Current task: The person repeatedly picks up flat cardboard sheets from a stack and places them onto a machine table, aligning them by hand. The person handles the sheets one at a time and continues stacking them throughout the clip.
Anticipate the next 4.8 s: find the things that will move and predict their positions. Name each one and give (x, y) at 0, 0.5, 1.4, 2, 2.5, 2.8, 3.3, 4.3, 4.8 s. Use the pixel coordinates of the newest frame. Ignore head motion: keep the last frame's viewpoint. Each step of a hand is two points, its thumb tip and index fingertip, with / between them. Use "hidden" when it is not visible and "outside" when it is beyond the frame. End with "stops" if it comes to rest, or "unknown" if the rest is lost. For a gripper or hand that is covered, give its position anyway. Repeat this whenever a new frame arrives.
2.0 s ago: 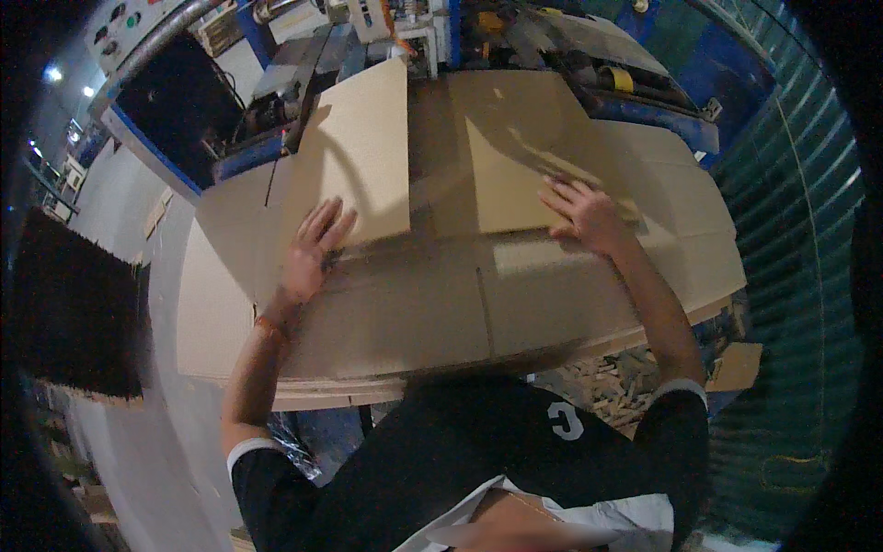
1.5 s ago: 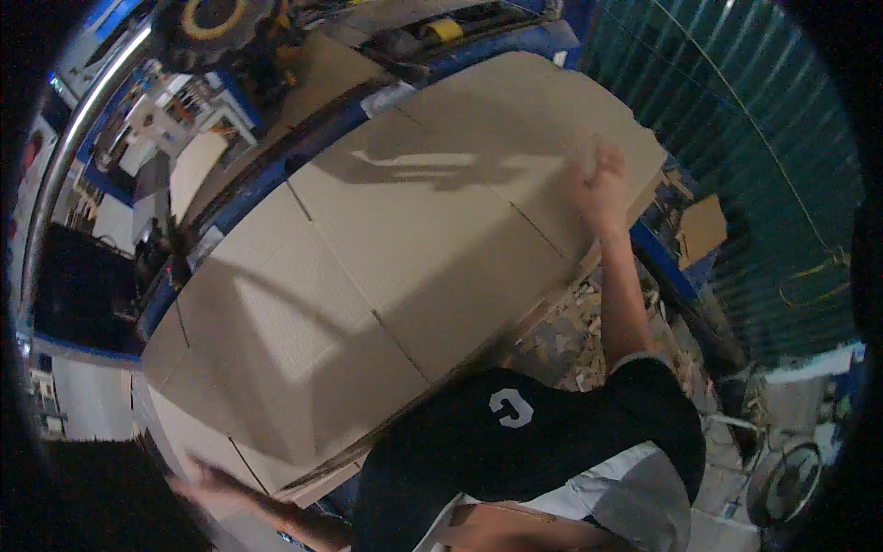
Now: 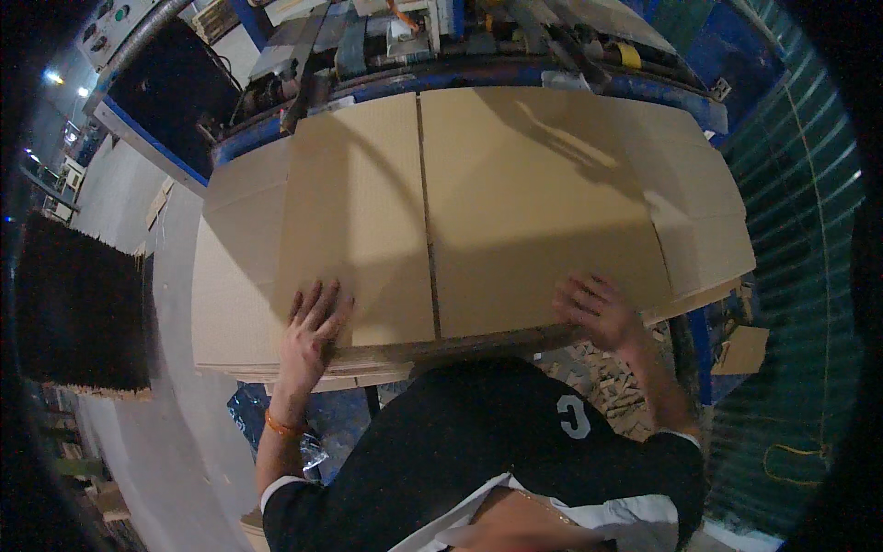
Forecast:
flat cardboard sheet: (462, 214) (452, 126) hidden hidden hidden hidden hidden hidden hidden
flat cardboard sheet: hidden (462, 245) (490, 217) (487, 228) (469, 217) (462, 182) (440, 80) hidden hidden
flat cardboard sheet: hidden hidden hidden hidden hidden (463, 311) (463, 311) (471, 220) (473, 230)
left hand: (332, 328)/(351, 296) (352, 214)/(349, 169) (203, 321)/(183, 336) (195, 338)/(191, 324) (355, 327)/(371, 295) (349, 286)/(366, 241) (359, 160)/(346, 115) (181, 352)/(181, 338) (336, 355)/(342, 319)
right hand: (570, 324)/(559, 305) (543, 198)/(541, 153) (694, 264)/(712, 262) (753, 281)/(766, 269) (587, 347)/(575, 315) (569, 284)/(566, 240) (541, 155)/(549, 125) (734, 240)/(741, 237) (606, 333)/(593, 323)

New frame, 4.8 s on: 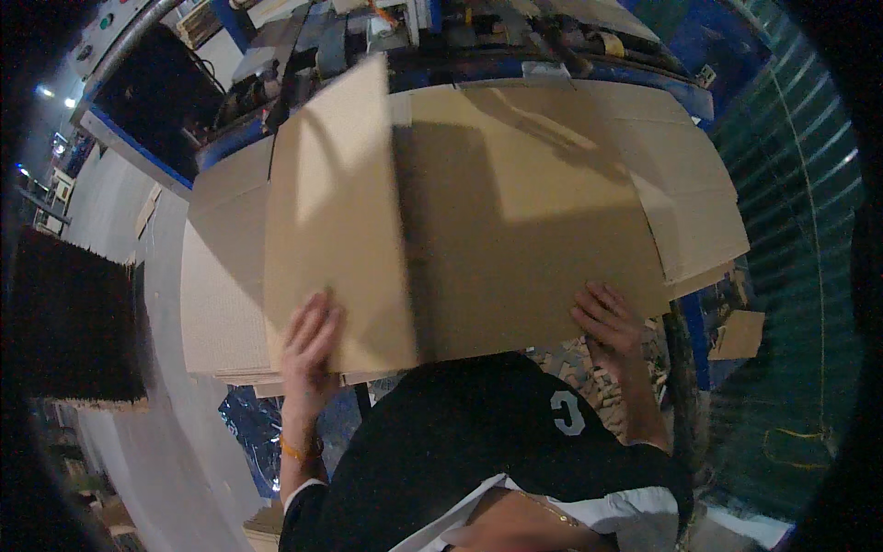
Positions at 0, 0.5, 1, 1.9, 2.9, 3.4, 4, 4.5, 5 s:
flat cardboard sheet: (455, 221) (442, 156) (439, 76) hidden hidden hidden hidden hidden hidden
flat cardboard sheet: hidden (453, 285) (453, 285) (474, 200) (441, 172) (422, 98) (374, 36) hidden hidden
flat cardboard sheet: hidden hidden hidden hidden (450, 310) (450, 310) (410, 216) (431, 214) (457, 213)
left hand: (323, 352)/(327, 315) (334, 272)/(347, 230) (319, 147)/(310, 116) (179, 352)/(172, 356) (337, 296)/(344, 253) (347, 158)/(336, 116) (214, 329)/(182, 346) (162, 318)/(157, 310) (355, 336)/(371, 297)
right hand: (596, 321)/(582, 311) (583, 241)/(578, 190) (538, 140)/(545, 108) (742, 207)/(747, 202) (557, 273)/(550, 236) (529, 143)/(528, 117) (698, 233)/(712, 229) (741, 224)/(745, 216) (595, 311)/(588, 301)

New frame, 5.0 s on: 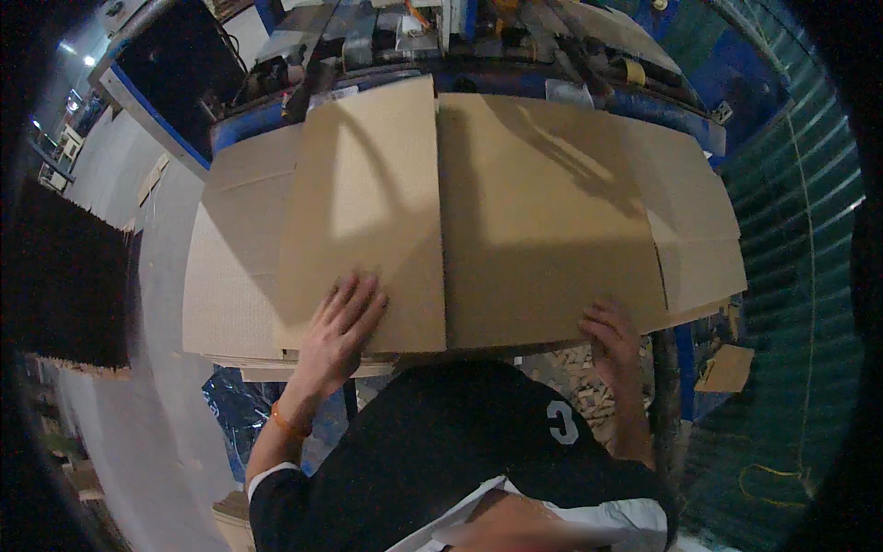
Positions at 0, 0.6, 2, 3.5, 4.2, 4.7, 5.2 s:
flat cardboard sheet: (469, 221) (457, 137) hidden hidden hidden hidden hidden
flat cardboard sheet: hidden (460, 256) (523, 208) (463, 47) hidden hidden hidden
flat cardboard sheet: hidden hidden hidden (472, 225) (505, 210) (466, 234) (465, 191)
left hand: (353, 331)/(374, 294) (352, 221)/(376, 179) (148, 321)/(146, 312) (276, 189)/(247, 160) (134, 315)/(120, 314) (263, 335)/(254, 315) (350, 291)/(370, 252)
right hand: (591, 331)/(586, 321) (563, 220)/(565, 172) (736, 251)/(744, 246) (600, 195)/(616, 166) (712, 265)/(726, 265) (639, 332)/(643, 317) (571, 300)/(570, 257)

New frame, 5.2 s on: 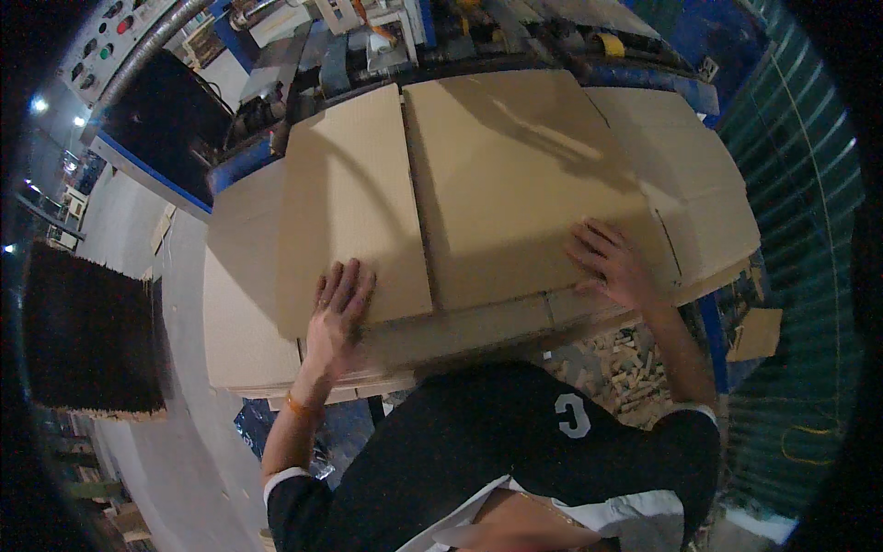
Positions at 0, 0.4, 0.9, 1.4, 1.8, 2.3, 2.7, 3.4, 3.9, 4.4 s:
flat cardboard sheet: (455, 197) (436, 110) (455, 38) hidden hidden hidden hidden hidden hidden hidden
flat cardboard sheet: (469, 328) (469, 328) (501, 211) (486, 214) (461, 234) (455, 197) (460, 192) (445, 172) (427, 121) (413, 38)
left hand: (359, 311)/(371, 272) (350, 186)/(350, 146) (219, 304)/(194, 310) (170, 371)/(171, 364) (233, 360)/(221, 345) (364, 321)/(382, 275) (305, 243)/(284, 217) (362, 279)/(333, 226) (357, 202)/(346, 163) (217, 309)/(199, 313)
right hand: (578, 289)/(572, 246) (529, 163)/(528, 129) (688, 231)/(712, 222) (738, 217)/(743, 215) (650, 315)/(655, 297) (583, 284)/(569, 258) (624, 150)/(625, 149) (593, 215)/(597, 172) (559, 176)/(559, 140) (683, 228)/(701, 218)

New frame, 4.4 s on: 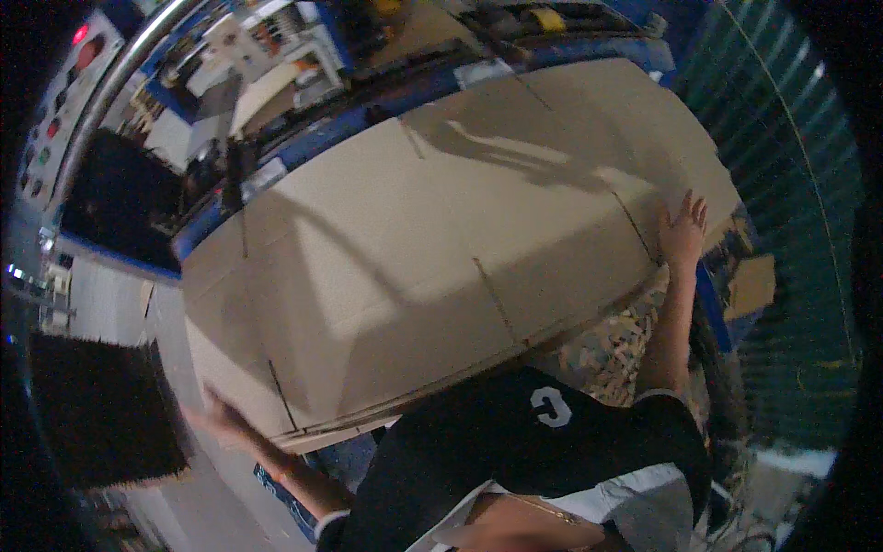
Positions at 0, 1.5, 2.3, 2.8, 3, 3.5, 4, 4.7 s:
flat cardboard sheet: (414, 241) (406, 258) (356, 202) (337, 120) (297, 91) hidden hidden hidden
flat cardboard sheet: hidden hidden (388, 259) (388, 259) (388, 259) (388, 259) (374, 263) (420, 256)
left hand: (210, 379)/(194, 385) (339, 378)/(348, 341) (324, 323)/(310, 280) (301, 225)/(266, 190) (245, 341)/(205, 351) (242, 404)/(216, 419) (155, 403)/(132, 411) (346, 391)/(352, 356)
right hand: (657, 202)/(674, 188) (565, 307)/(548, 287) (535, 239)/(514, 191) (499, 153)/(488, 127) (622, 181)/(620, 158) (685, 201)/(701, 185) (730, 179)/(742, 185) (579, 328)/(558, 315)

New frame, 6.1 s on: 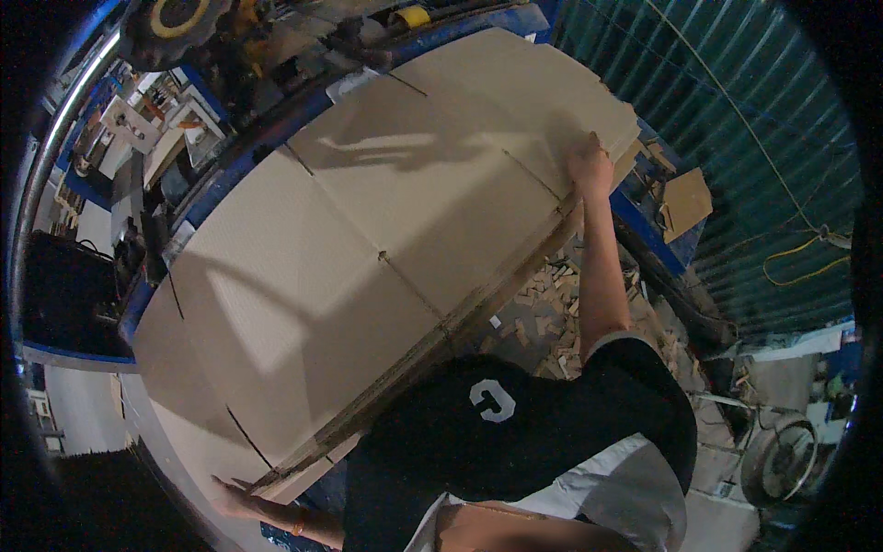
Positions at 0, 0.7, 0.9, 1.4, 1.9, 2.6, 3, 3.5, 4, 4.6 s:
flat cardboard sheet: (366, 248) (317, 295) (311, 307) (297, 254) (268, 184) (241, 100) hidden hidden hidden hidden
flat cardboard sheet: hidden hidden hidden (377, 357) (377, 357) (369, 239) (355, 245) (323, 289) (307, 256) (235, 159)
left hand: (211, 476)/(213, 484) (192, 498)/(186, 491) (250, 469)/(233, 459) (290, 389)/(284, 353) (219, 282)/(213, 245) (202, 467)/(200, 487) (197, 527)/(185, 508) (245, 469)/(228, 460) (285, 397)/(277, 363) (204, 285)/(169, 258)
right hand: (566, 147)/(589, 133) (632, 135)/(631, 119) (548, 263)/(539, 251) (466, 258)/(434, 228) (366, 187)/(348, 155) (571, 152)/(589, 137) (606, 119)/(607, 114) (533, 260)/(517, 244) (482, 258)/(451, 241) (385, 152)/(372, 122)

